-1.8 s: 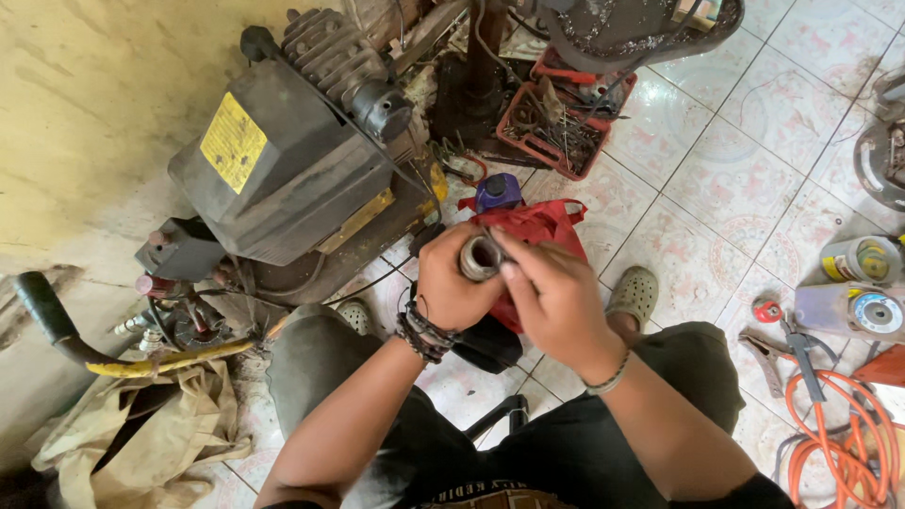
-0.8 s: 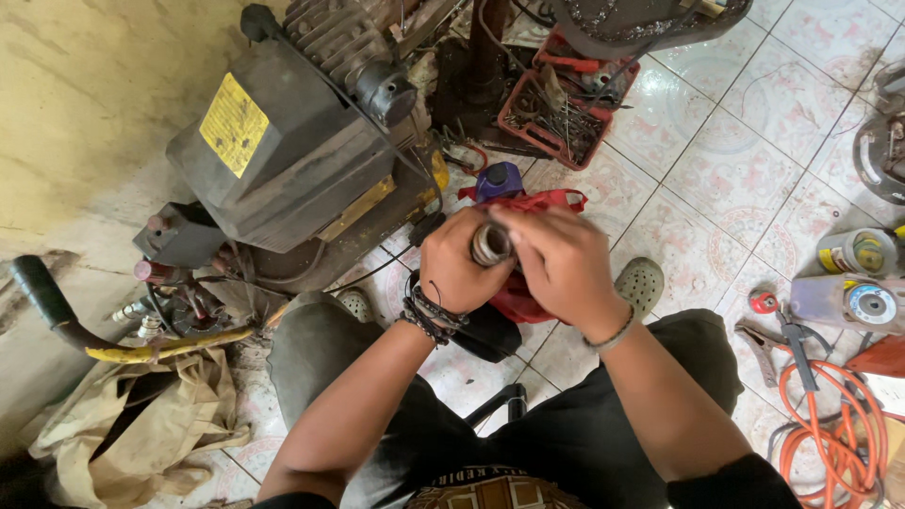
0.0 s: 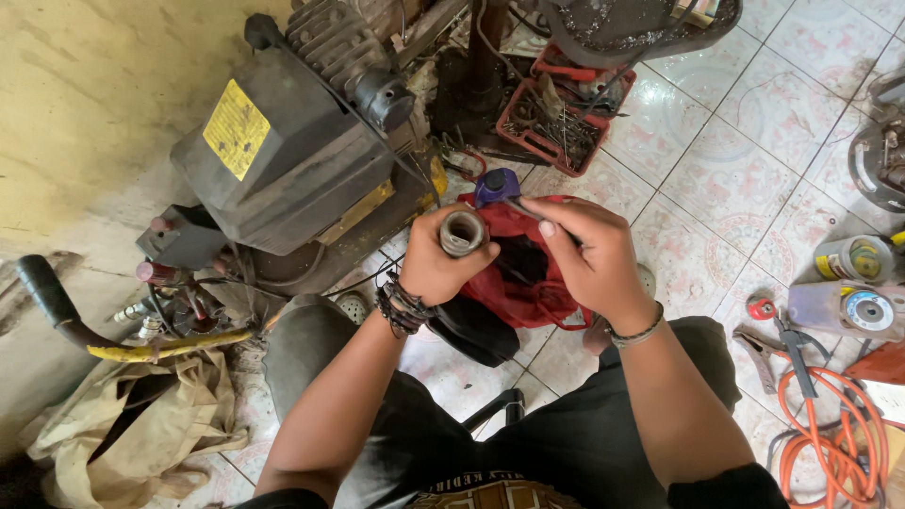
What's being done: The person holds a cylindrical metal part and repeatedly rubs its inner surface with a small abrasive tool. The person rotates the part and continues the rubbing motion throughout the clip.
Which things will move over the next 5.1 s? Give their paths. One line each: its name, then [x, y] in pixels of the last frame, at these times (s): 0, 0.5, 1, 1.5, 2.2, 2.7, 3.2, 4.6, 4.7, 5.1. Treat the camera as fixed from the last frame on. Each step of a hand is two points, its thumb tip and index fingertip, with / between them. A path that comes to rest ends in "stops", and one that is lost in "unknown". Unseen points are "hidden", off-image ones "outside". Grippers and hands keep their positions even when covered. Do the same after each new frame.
ribbed cylindrical metal tube: [461, 235] [473, 239] [471, 257] [478, 261] [485, 251] [479, 246] [462, 237] [466, 239] [462, 237] [463, 244]
small thin dark abrasive tool: [534, 216] [510, 236] [530, 230] [527, 240] hidden hidden [471, 243] stops
left hand: [494, 244]/[485, 241] [502, 250]/[495, 247] [497, 271]/[501, 249] [514, 286]/[514, 258] [515, 268]/[509, 249] [504, 249]/[502, 244] [491, 241]/[489, 238] [499, 247]/[494, 240] [492, 242]/[486, 238] [484, 243]/[486, 243]
right hand: [545, 221]/[521, 208] [523, 239]/[495, 220] [532, 236]/[516, 204] [529, 242]/[508, 212] [514, 265]/[484, 248] [503, 262]/[473, 244] [509, 260]/[474, 245] [510, 256]/[477, 245] [505, 259]/[472, 248] [504, 258]/[467, 246]

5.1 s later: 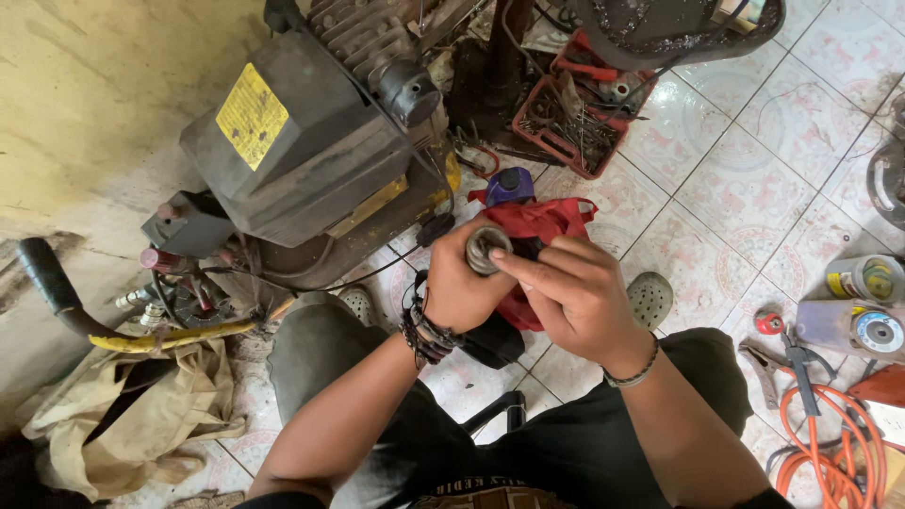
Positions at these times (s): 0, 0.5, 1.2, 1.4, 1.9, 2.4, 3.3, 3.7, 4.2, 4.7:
left hand: [509, 250]/[511, 250] [516, 262]/[517, 254] [520, 246]/[520, 246] [519, 247]/[514, 247] [516, 247]/[506, 242] [517, 247]/[507, 241] [523, 244]/[515, 242] [510, 235]/[505, 239] [515, 236]/[510, 239] [516, 228]/[506, 238]

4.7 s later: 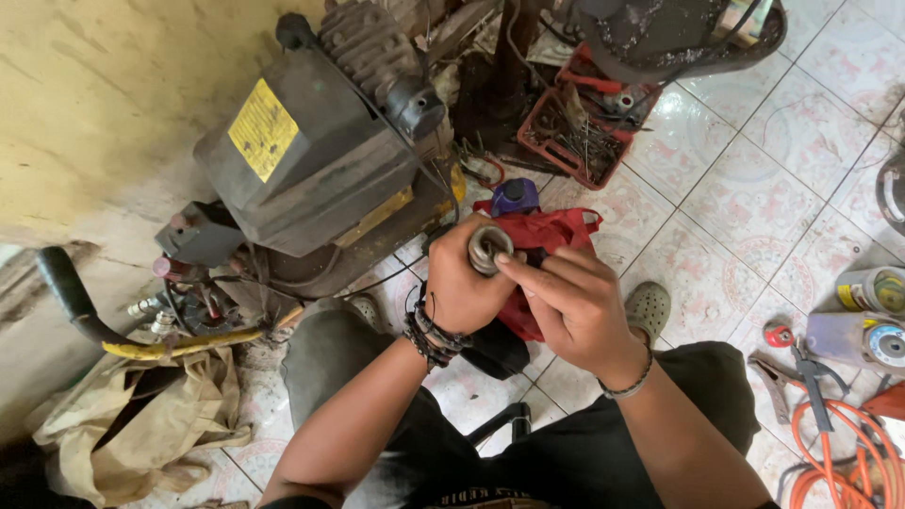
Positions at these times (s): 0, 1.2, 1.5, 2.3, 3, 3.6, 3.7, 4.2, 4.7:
ribbed cylindrical metal tube: [489, 250] [500, 254] [493, 254] [494, 251] [493, 249] [485, 259] [485, 254] [493, 244] [520, 245]
small thin dark abrasive tool: [498, 254] hidden hidden hidden hidden [605, 231] [601, 235] [596, 220] [582, 199]
left hand: [517, 239]/[508, 250] [528, 251]/[520, 254] [520, 247]/[511, 254] [515, 251]/[513, 249] [520, 248]/[510, 246] [518, 238]/[502, 241] [522, 239]/[497, 235] [530, 237]/[510, 223] [559, 247]/[545, 228]
right hand: [535, 278]/[501, 259] [536, 274]/[501, 256] [536, 272]/[500, 256] [531, 271]/[500, 256] [525, 269]/[495, 251] [609, 239]/[595, 206] [604, 244]/[593, 211] [604, 235]/[592, 206] [599, 203]/[583, 203]

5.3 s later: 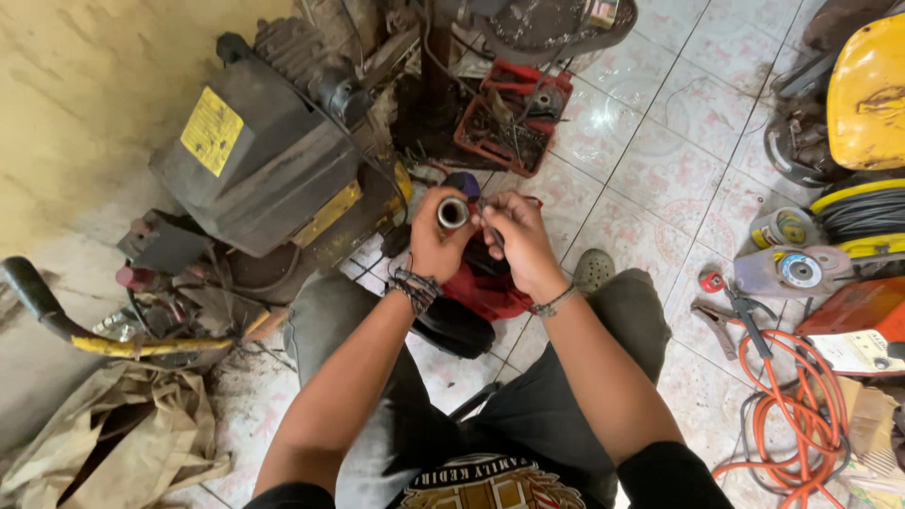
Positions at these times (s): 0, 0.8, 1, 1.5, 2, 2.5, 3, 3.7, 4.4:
small thin dark abrasive tool: [489, 222] [484, 220] [488, 217] [483, 219] [481, 214] [476, 201] [478, 201] [481, 208] [483, 211]
right hand: [485, 207]/[485, 206] [475, 220]/[478, 224] [480, 215]/[480, 220] [471, 217]/[473, 221] [472, 210]/[473, 217] stops

